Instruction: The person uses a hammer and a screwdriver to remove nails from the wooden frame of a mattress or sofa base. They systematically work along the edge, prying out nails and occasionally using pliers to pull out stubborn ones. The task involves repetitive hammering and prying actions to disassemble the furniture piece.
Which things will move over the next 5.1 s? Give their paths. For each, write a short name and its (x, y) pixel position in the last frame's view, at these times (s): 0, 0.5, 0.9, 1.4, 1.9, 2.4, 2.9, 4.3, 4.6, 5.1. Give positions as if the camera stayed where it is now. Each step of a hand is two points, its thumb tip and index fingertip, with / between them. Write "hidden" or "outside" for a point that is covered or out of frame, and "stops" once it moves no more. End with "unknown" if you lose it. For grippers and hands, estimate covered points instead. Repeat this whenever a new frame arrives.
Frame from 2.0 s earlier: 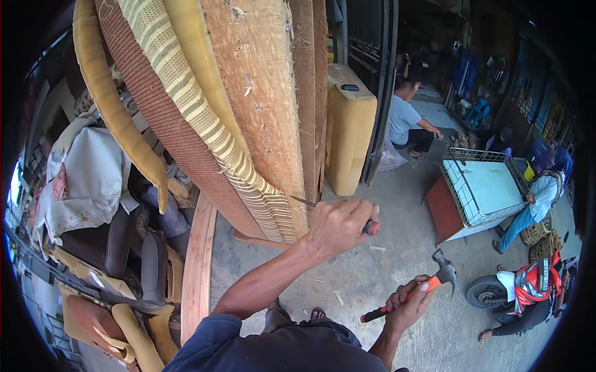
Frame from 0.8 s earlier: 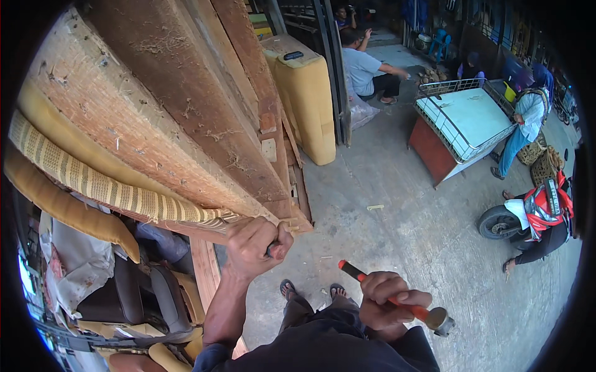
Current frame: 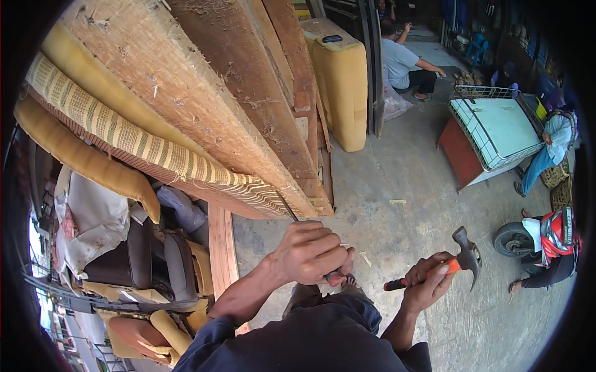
claw hammer with orange and black handle: (436, 272) (423, 266) (421, 266) (384, 314) (390, 285) (386, 282) (363, 298) (373, 304) (376, 298) (322, 320)
screwdriver with black and red handle: (309, 240) (301, 229) (299, 224) (291, 223) (299, 223) (290, 224) (277, 233) (284, 231) (284, 232) (275, 232)
left hand: (343, 249)/(323, 261) (329, 227)/(312, 241) (331, 227)/(311, 240) (327, 230)/(304, 242) (333, 243)/(314, 248) (322, 243)/(309, 247) (309, 250)/(287, 256) (313, 252)/(293, 257) (310, 254)/(292, 258) (291, 265)/(282, 264)
right hand: (445, 266)/(434, 258) (431, 259)/(419, 254) (426, 263)/(415, 254) (348, 298)/(355, 292) (368, 287)/(372, 277) (368, 287)/(369, 277) (336, 296)/(347, 281) (346, 298)/(360, 290) (347, 298)/(358, 288) (311, 301)/(320, 300)

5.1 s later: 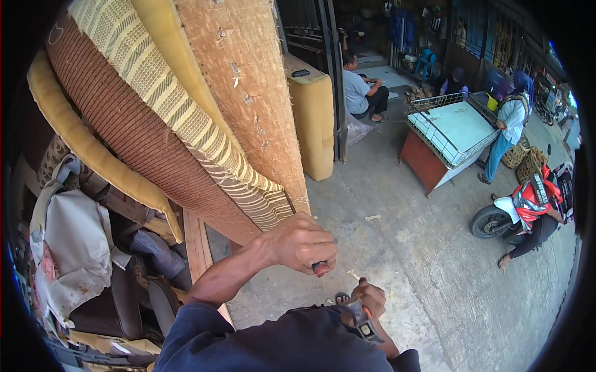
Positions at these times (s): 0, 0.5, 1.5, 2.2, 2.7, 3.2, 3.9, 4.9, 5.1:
claw hammer with orange and black handle: (360, 312) (358, 328) (423, 252) (411, 253) (393, 236) (391, 224) (404, 233) (398, 230) (398, 231)
screwdriver with black and red handle: (304, 235) (306, 231) (335, 197) (332, 201) (335, 192) (326, 187) (299, 232) (330, 194) (334, 195)
left hand: (324, 264)/(319, 261) (320, 260)/(315, 258) (372, 198)/(359, 194) (362, 209)/(358, 204) (367, 196)/(354, 191) (355, 184)/(341, 182) (330, 233)/(317, 244) (362, 200)/(356, 195) (363, 199)/(356, 195)
right hand: (345, 297)/(353, 295) (340, 302)/(341, 301) (428, 240)/(418, 244) (426, 247)/(408, 246) (410, 231)/(398, 237) (407, 213)/(396, 223) (416, 215)/(400, 224) (434, 234)/(412, 233) (417, 232)/(403, 237)

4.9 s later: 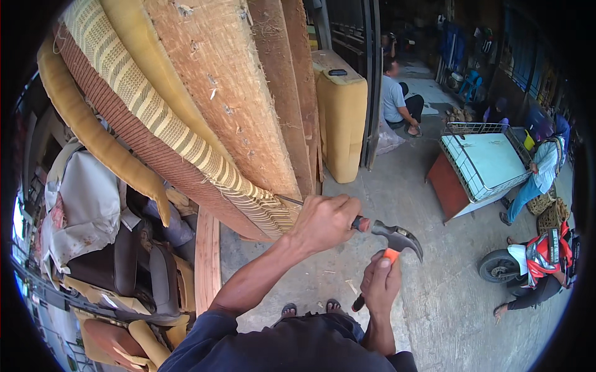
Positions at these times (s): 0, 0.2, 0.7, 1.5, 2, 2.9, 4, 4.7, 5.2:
claw hammer with orange and black handle: (384, 266) (386, 267) (387, 253) (408, 281) (389, 280) (391, 263) (389, 284) (387, 278) (389, 326)
screwdriver with black and red handle: (324, 211) (328, 214) (326, 207) (327, 195) (330, 204) (304, 227) (306, 243) (307, 241) (311, 237)
left hand: (357, 224)/(350, 219) (358, 224)/(350, 219) (365, 210)/(349, 206) (365, 195)/(356, 193) (367, 213)/(356, 207) (331, 232)/(318, 235) (333, 258)/(318, 261) (331, 257)/(320, 260) (332, 258)/(330, 257)
right hand: (420, 282)/(399, 273) (404, 274)/(390, 273) (401, 249)/(389, 254) (417, 265)/(405, 272) (404, 266)/(389, 272) (405, 248)/(387, 254) (400, 270)/(386, 274) (396, 265)/(381, 269) (355, 309)/(360, 307)

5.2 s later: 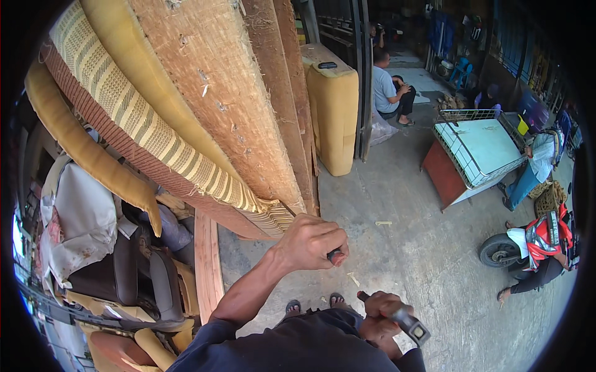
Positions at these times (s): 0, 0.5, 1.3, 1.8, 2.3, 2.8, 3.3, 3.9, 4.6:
claw hammer with orange and black handle: (396, 316) (393, 269) (413, 275) (386, 292) (385, 306) (372, 279) (420, 307) (418, 293) (404, 294)
screwdriver with black and red handle: (311, 232) (323, 216) (326, 212) (316, 231) (318, 225) (317, 218) (322, 197) (323, 215) (335, 231)
left hand: (334, 252)/(332, 250) (356, 226)/(349, 223) (361, 220)/(350, 216) (342, 250)/(339, 245) (352, 243)/(338, 235) (356, 229)/(341, 222) (352, 199)/(341, 198) (349, 215)/(338, 224) (356, 248)/(357, 246)
right hand: (361, 301)/(365, 299) (392, 266)/(383, 271) (425, 267)/(407, 269) (396, 295)/(378, 284) (404, 315)/(390, 297) (381, 273)/(367, 276) (445, 294)/(428, 295) (430, 275)/(419, 282) (412, 279)/(405, 284)

